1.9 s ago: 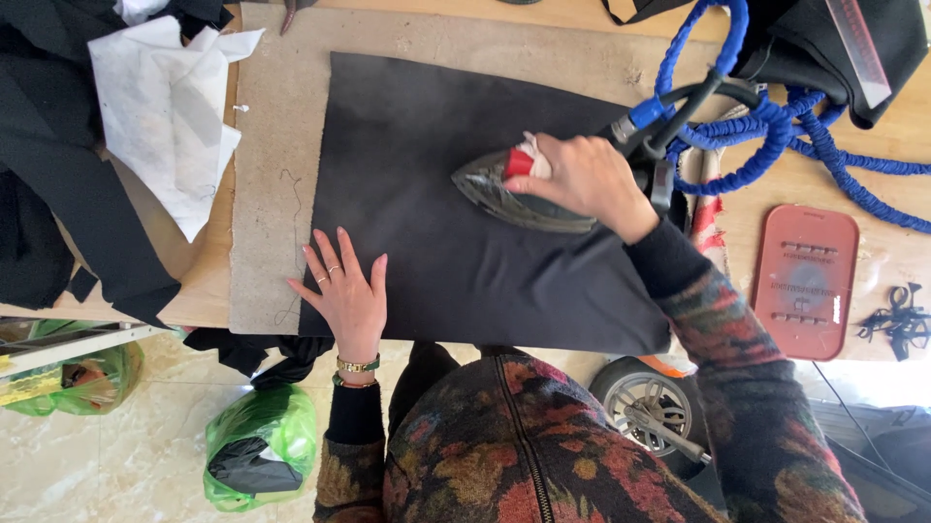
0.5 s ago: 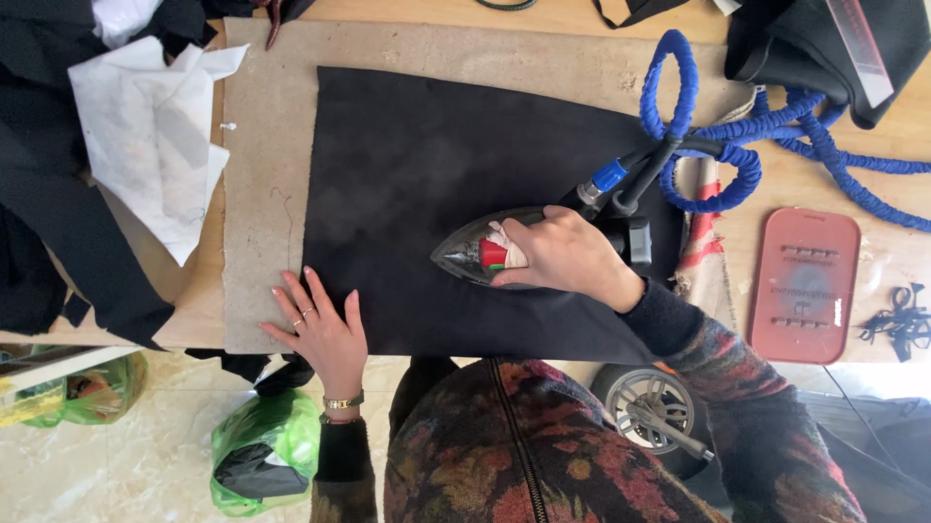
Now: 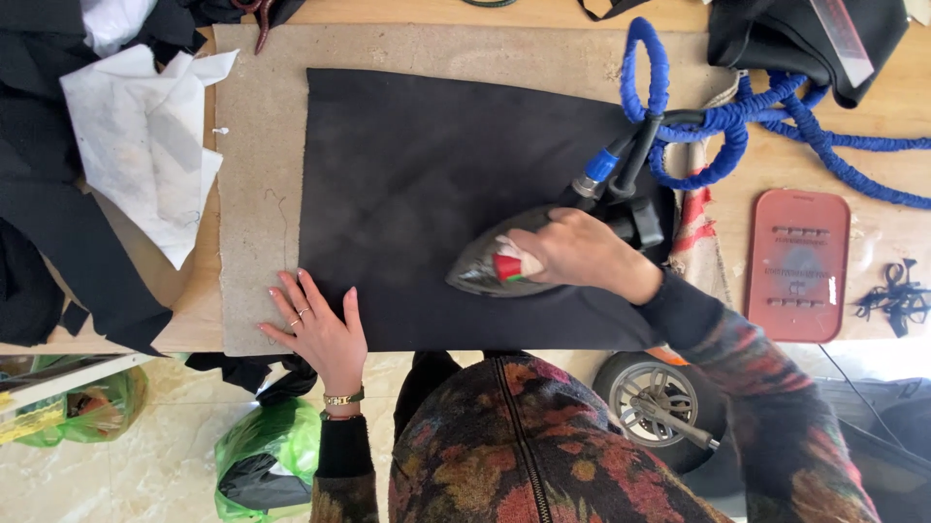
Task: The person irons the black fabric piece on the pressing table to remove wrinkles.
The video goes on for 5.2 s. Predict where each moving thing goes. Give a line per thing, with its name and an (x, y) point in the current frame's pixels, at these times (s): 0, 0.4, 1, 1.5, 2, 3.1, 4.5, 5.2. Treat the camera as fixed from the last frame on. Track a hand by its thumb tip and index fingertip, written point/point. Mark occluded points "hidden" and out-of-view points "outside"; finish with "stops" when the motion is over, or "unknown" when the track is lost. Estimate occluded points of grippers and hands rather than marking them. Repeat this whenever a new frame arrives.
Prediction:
steam iron with red handle: (541, 254) (704, 274) (827, 268) (814, 259) (818, 275) stops
black fabric piece: (468, 215) (468, 215) (468, 215) (468, 215) (468, 215) (483, 215) (484, 230) (478, 265)
left hand: (353, 287)/(302, 271) (347, 286)/(296, 268) (340, 277)/(288, 260) (343, 276)/(290, 257) (347, 266)/(313, 240) (329, 264)/(309, 260) (295, 264)/(272, 252) (280, 342)/(270, 331)
right hand: (524, 268)/(520, 244) (697, 269)/(691, 232) (833, 249)/(856, 234) (812, 237)/(836, 232) (638, 227)/(642, 198) (664, 260)/(680, 258) (677, 259)/(692, 258) (645, 358)/(642, 356)

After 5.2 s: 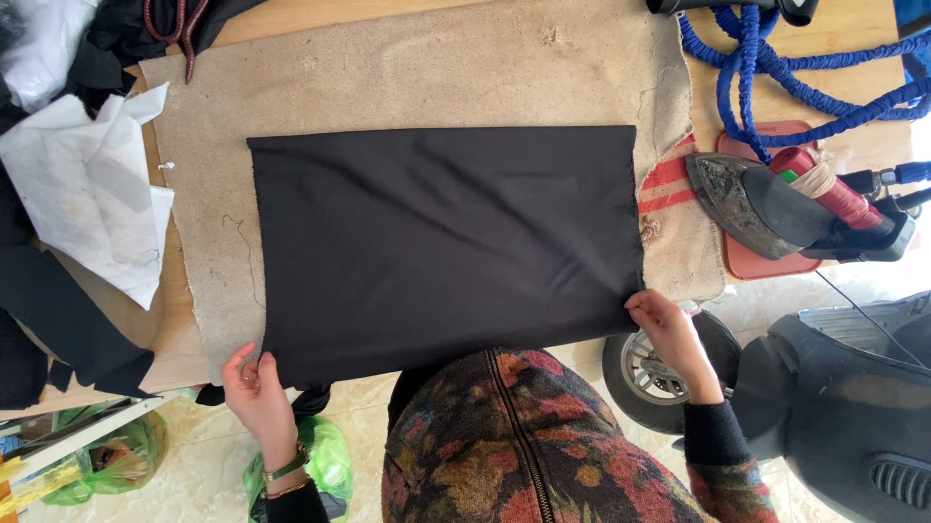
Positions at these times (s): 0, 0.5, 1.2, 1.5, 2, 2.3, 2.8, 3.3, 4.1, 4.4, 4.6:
steam iron with red handle: (788, 203) (788, 203) (788, 203) (766, 194) (573, 255) (542, 227) (535, 178) (587, 270) (582, 152) (584, 159) (566, 189)
black fabric piece: (448, 247) (440, 237) (430, 238) stops
left hand: (264, 356)/(253, 347) (364, 290)/(349, 275) (411, 275)/(383, 247) (420, 276)/(390, 237) (410, 264)/(376, 229) (348, 229)/(316, 200) (336, 219)/(305, 191) (338, 220)/(305, 191) (336, 215)/(304, 189) (336, 217)/(305, 189) (337, 223)/(306, 194)
right hand: (632, 311)/(629, 310) (568, 247)/(575, 225) (766, 193)/(832, 145) (757, 181)/(791, 173) (544, 286)/(577, 252) (505, 235)/(546, 216) (508, 180)/(542, 156) (563, 309)/(594, 277) (554, 179)/(586, 142) (561, 195)/(586, 155) (539, 217)/(575, 184)

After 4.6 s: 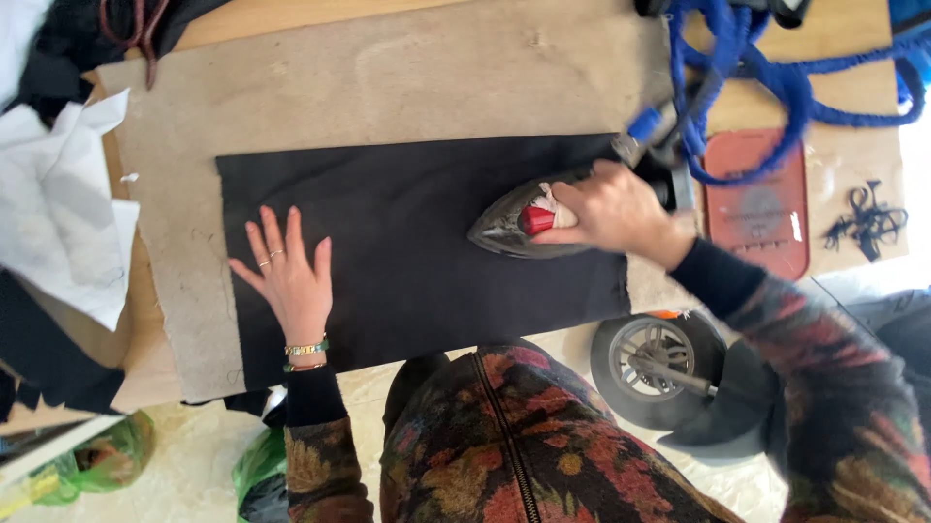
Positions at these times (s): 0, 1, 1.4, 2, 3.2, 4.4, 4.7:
steam iron with red handle: (563, 215) (508, 216) (558, 270) (490, 252) (513, 257) (528, 209) (526, 212)
left hand: (328, 240)/(295, 211) (311, 240)/(279, 219) (326, 256)/(300, 234) (333, 304)/(297, 291) (397, 304)/(374, 282) (445, 328)/(435, 318) (446, 332)/(440, 313)
right hand: (535, 241)/(572, 206) (470, 220)/(506, 182) (536, 309)/(562, 267) (452, 268)/(482, 231) (480, 273)/(516, 237) (500, 211)/(536, 182) (500, 217)/(536, 186)

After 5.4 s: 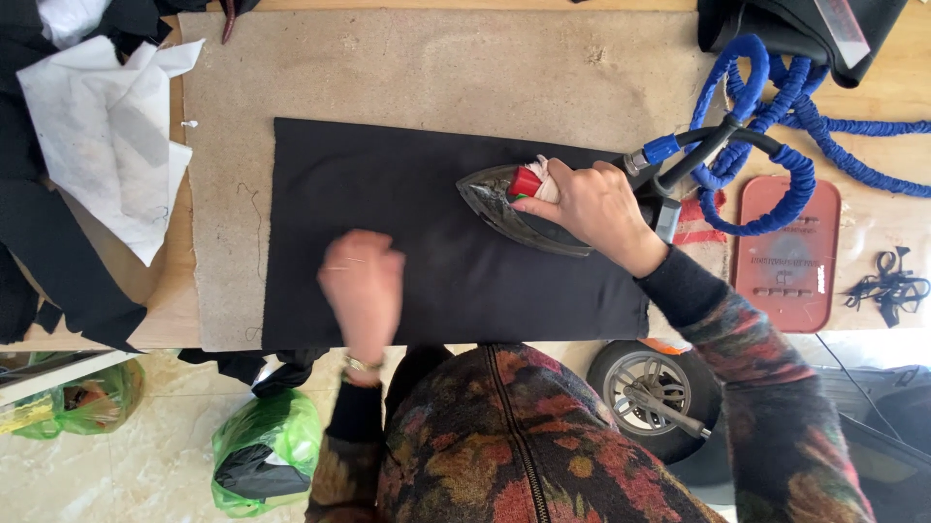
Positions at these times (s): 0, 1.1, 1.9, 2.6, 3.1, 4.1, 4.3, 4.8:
steam iron with red handle: (550, 206) (616, 217) (442, 230) (330, 180) (373, 224) (346, 225) (345, 224) (337, 219)
left hand: (397, 258)/(385, 245) (349, 247)/(320, 231) (410, 307)/(393, 294) (398, 311)/(387, 297) (387, 301)/(378, 297) (390, 302)/(373, 294) stops
right hand: (519, 209)/(555, 178) (594, 253)/(628, 211) (407, 246)/(436, 206) (274, 174)/(319, 141) (339, 231)/(371, 197) (303, 240)/(327, 189) (300, 241)/(324, 189) (299, 240)/(312, 192)

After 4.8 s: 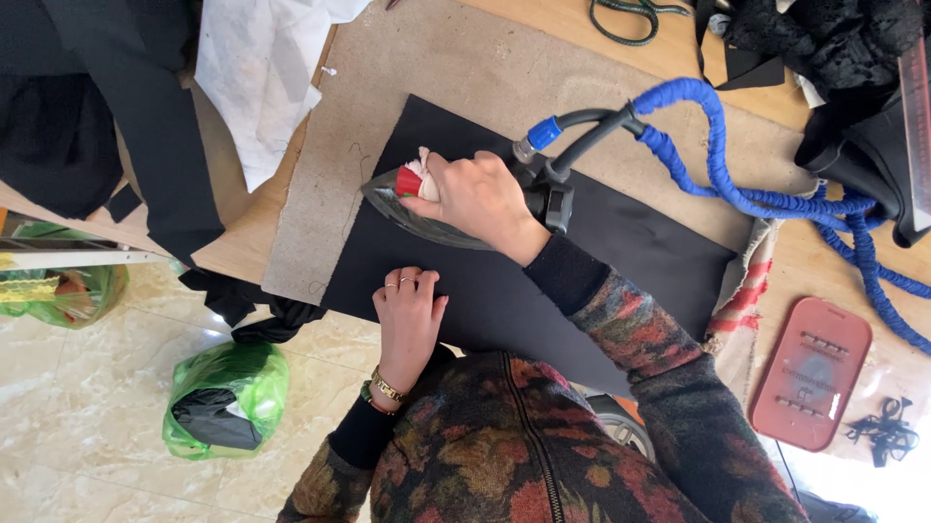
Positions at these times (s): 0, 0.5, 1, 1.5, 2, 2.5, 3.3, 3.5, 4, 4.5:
steam iron with red handle: (447, 200) (455, 183) (540, 213) (530, 218) (441, 176) (459, 226) (454, 162) (454, 162) (506, 254) (582, 305)
left hand: (446, 298)/(434, 281) (444, 292)/(430, 277) (443, 295)/(430, 278) (442, 308)/(429, 290) (432, 322)/(420, 307) (435, 322)/(419, 306) (436, 324)/(419, 313) stops
right hand: (406, 208)/(432, 167) (404, 173)/(443, 155) (502, 191)/(542, 173) (493, 199)/(527, 174) (399, 145)/(442, 130) (428, 217)/(466, 181) (419, 134)/(469, 115) (420, 136)/(469, 110) (468, 255)/(507, 215) (539, 315)/(580, 284)

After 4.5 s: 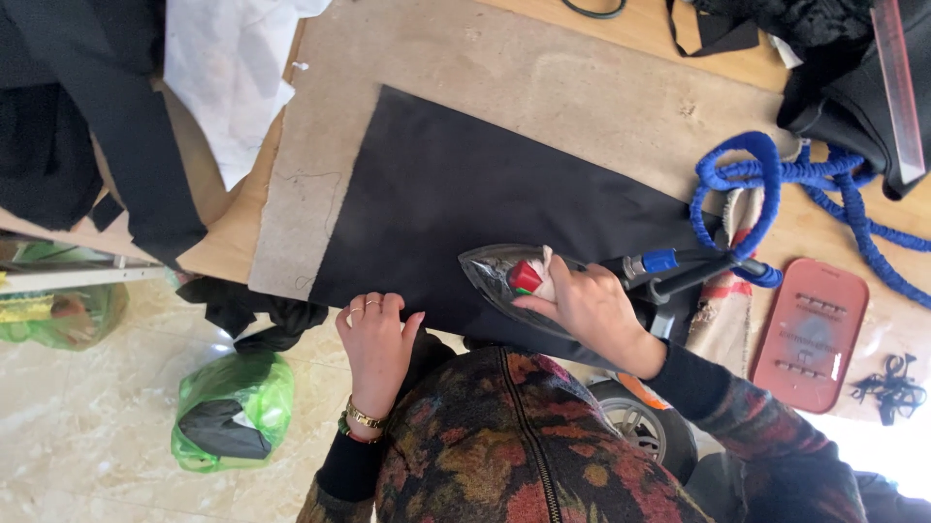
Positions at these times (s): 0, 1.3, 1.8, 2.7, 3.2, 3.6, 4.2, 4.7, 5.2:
steam iron with red handle: (550, 291) (750, 356) (846, 365) outside stops
black fabric piece: (498, 238) (498, 238) (497, 244) (627, 245) (604, 237) (621, 227) (619, 222) (631, 227) (684, 219)
left hand: (423, 318)/(399, 314) (338, 307)/(328, 314) (324, 330)/(320, 349) (465, 295)/(439, 313) (460, 269)/(447, 255) (543, 318)/(541, 320) (565, 229)/(555, 225) (615, 283)/(594, 282) (570, 320)/(580, 276)
right hand: (516, 306)/(555, 271) (746, 352)/(799, 372) (872, 370)/(869, 377) (828, 107)/(837, 94) (735, 162)/(751, 134) (527, 362)/(507, 294) (588, 274)/(583, 254) (698, 212)/(711, 193) outside

